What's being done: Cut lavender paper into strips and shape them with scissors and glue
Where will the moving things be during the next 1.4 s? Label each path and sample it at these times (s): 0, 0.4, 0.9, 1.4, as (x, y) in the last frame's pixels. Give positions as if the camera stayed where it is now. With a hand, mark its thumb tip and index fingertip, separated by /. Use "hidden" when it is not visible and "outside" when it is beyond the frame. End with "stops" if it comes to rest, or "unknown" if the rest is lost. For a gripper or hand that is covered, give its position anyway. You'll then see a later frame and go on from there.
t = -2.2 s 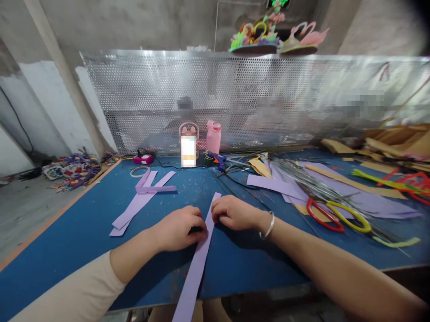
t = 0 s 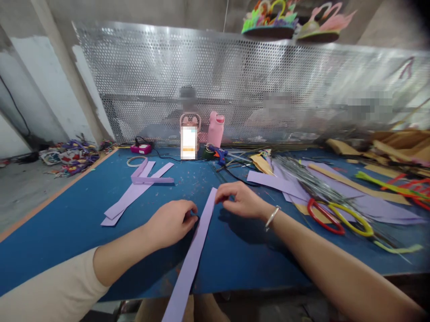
long lavender paper strip: (196, 249) (188, 240) (187, 228) (181, 224)
left hand: (195, 215)/(196, 216) (199, 231)/(199, 219) (192, 230)/(197, 221) (189, 222)/(197, 218)
right hand: (227, 198)/(215, 202) (212, 200)/(207, 203) (224, 211)/(209, 208) (210, 209)/(209, 212)

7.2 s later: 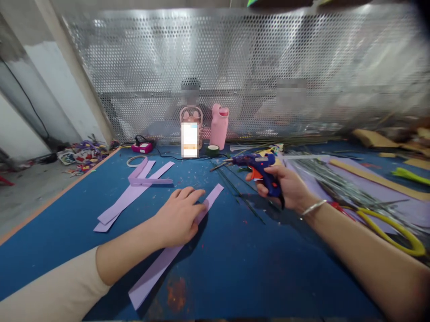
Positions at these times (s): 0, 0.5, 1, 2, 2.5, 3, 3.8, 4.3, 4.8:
long lavender paper strip: (183, 240) (188, 228) (192, 220) (183, 240) (183, 237) (184, 238) (182, 237) (180, 231) (190, 213)
blue hot glue gun: (259, 167) (232, 155) (219, 149) stops
left hand: (193, 221)/(206, 212) (196, 216)/(202, 204) (197, 229)/(206, 216) (190, 219)/(197, 220) (183, 210)/(194, 212) (184, 213)/(193, 214) (195, 228)/(195, 213) (198, 224)/(202, 208) (187, 209)/(183, 214)

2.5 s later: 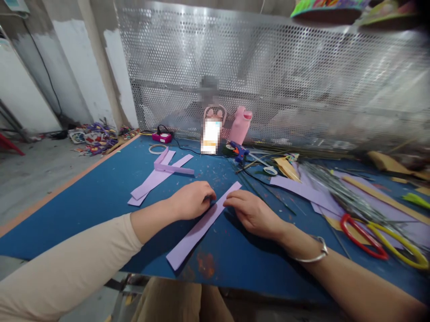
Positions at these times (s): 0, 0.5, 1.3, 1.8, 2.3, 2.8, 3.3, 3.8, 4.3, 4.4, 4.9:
long lavender paper strip: (206, 223) (204, 224) (205, 222) (201, 217) (217, 202) (193, 155) (189, 154) (210, 176) (212, 179) (211, 180) (218, 178)
left hand: (208, 199)/(216, 202) (209, 201)/(216, 204) (219, 216)/(217, 204) (223, 212)/(225, 200) (215, 198)/(210, 202) (206, 161)/(199, 166) (215, 172)/(210, 181) (220, 176)/(216, 186) (215, 167)/(206, 172) (210, 160)/(202, 165) (221, 176)/(218, 180)
right hand: (238, 207)/(221, 208) (245, 195)/(231, 195) (244, 183)/(240, 177) (239, 191)/(228, 189) (248, 160)/(250, 145) (217, 204)/(216, 183) (221, 198)/(216, 188) (220, 196)/(226, 211) (219, 202)/(235, 215) (220, 204)/(234, 216) (228, 191)/(227, 170)

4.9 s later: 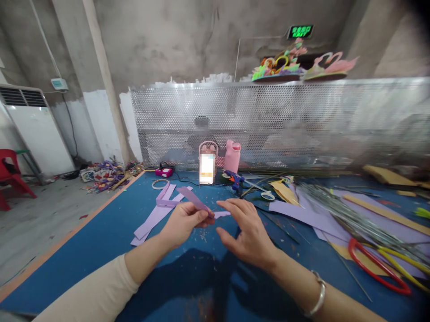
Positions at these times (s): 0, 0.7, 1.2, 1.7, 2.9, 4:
long lavender paper strip: (210, 213) (206, 225) (206, 244) (206, 248) (208, 251) (219, 265)
left hand: (211, 210)/(211, 214) (206, 204)/(209, 217) (218, 217)/(215, 237) (218, 218)/(215, 237) (219, 216)/(216, 236) (232, 238)/(213, 252)
right hand: (221, 224)/(217, 204) (216, 235)/(214, 213) (220, 219)/(219, 228) (218, 220)/(218, 227) (231, 201)/(223, 229) (226, 203)/(232, 221)

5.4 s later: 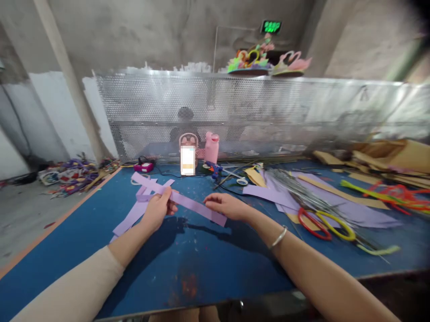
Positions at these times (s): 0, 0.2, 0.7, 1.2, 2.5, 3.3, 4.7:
long lavender paper strip: (180, 199) (180, 197) (182, 193) (168, 182) (187, 198) (199, 198) (208, 192)
scissors with red and yellow handles: (318, 220) (318, 220) (314, 218) hidden (227, 238) stops
left hand: (174, 187)/(179, 194) (172, 187)/(178, 192) (169, 187)/(176, 190) (161, 182)/(167, 184) (193, 189)/(195, 206) (183, 181)/(187, 197) (213, 207)/(216, 196)
right hand: (205, 202)/(205, 207) (239, 188)/(236, 195) (307, 211)/(315, 211) unknown

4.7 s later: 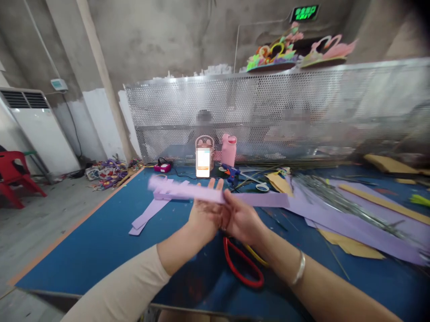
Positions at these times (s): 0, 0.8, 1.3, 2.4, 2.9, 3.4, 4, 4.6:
long lavender paper strip: (218, 196) (209, 204) (198, 199) (212, 187) (183, 205) (140, 201) (142, 210) (163, 213)
scissors with red and yellow handles: (236, 252) (236, 252) (236, 252) (236, 252) (236, 252) (237, 245) (230, 243) (229, 201)
left hand: (223, 212)/(227, 201) (209, 198)/(207, 218) (194, 191)/(199, 210) (149, 174)/(159, 182) (216, 217)/(214, 219) (191, 173)/(198, 183) (193, 183)/(199, 197) (210, 199)/(213, 216)
right hand: (222, 189)/(209, 198) (231, 193)/(228, 212) (238, 186)/(236, 210) (238, 182)/(235, 185) (214, 199)/(210, 200) (248, 254)/(232, 228) (238, 256)/(228, 237) (225, 193)/(226, 193)

